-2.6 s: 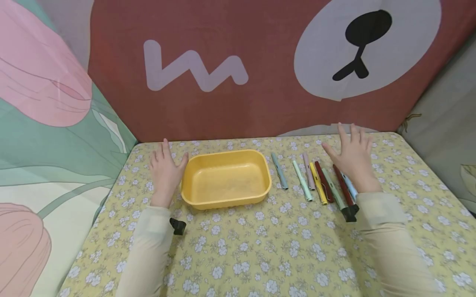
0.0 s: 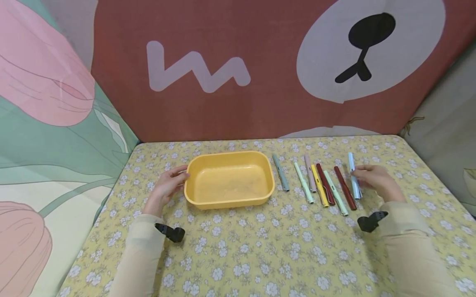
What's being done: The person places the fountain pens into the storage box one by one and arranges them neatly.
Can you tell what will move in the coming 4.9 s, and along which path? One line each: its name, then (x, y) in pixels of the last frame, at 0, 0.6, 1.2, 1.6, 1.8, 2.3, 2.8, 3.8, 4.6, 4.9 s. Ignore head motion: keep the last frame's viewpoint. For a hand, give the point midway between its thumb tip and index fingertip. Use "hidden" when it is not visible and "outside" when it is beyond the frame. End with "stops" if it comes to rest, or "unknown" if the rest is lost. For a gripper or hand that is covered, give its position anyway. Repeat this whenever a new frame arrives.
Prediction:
light blue fountain pen: (354, 176) (330, 159) (281, 155) (255, 163) (245, 168) (229, 178) (219, 182) (212, 184) stops
right hand: (355, 170) (330, 153) (281, 151) (255, 159) (245, 163) (228, 174) (219, 180) (211, 186) stops

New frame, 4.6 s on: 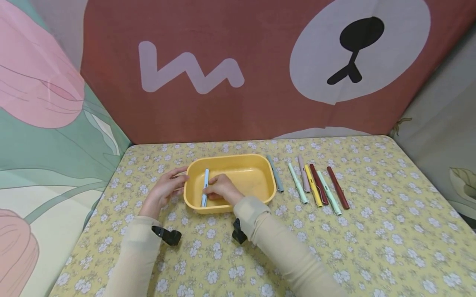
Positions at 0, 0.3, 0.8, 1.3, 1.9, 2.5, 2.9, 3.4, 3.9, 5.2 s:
right hand: (207, 188) (208, 185) (212, 171) (240, 152) (293, 143) (325, 152) (336, 161) (342, 171) (343, 176) (337, 181)

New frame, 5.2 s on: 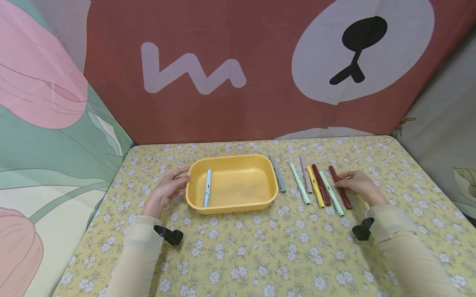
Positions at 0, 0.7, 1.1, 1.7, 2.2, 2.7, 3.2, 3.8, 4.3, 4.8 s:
dark red fountain pen: (340, 187) (340, 176) (332, 166) (299, 151) (260, 160) (232, 175) (221, 183) (217, 185) (216, 186) (214, 188)
right hand: (339, 181) (338, 169) (332, 158) (299, 144) (261, 153) (232, 169) (221, 178) (217, 182) stops

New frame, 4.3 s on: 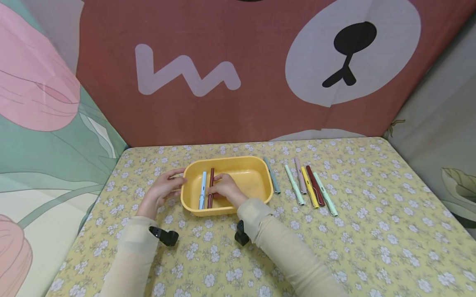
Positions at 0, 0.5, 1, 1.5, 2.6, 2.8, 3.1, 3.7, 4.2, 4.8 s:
right hand: (211, 187) (210, 187) (210, 179) (210, 172) (278, 144) (291, 148) (307, 155) (321, 167) (321, 175) (321, 179)

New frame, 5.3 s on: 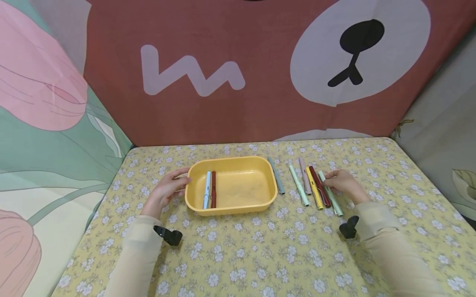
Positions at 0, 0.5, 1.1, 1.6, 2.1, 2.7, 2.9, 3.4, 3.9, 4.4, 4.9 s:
mint green fountain pen: (331, 194) (332, 185) (317, 169) (298, 166) (282, 165) (263, 168) (257, 170) (245, 175) (237, 180) (229, 183) (224, 184)
right hand: (326, 181) (328, 172) (318, 153) (301, 150) (285, 150) (266, 154) (260, 156) (246, 162) (237, 166) (229, 170) (224, 173)

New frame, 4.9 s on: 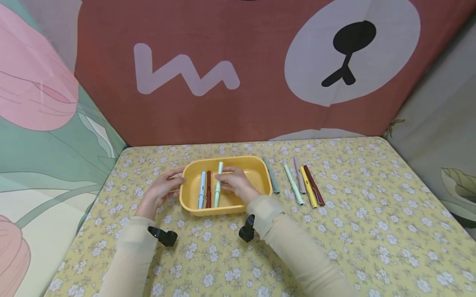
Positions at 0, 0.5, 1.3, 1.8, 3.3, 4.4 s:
right hand: (220, 172) (216, 177) (215, 185) (214, 187) (224, 167) (296, 150)

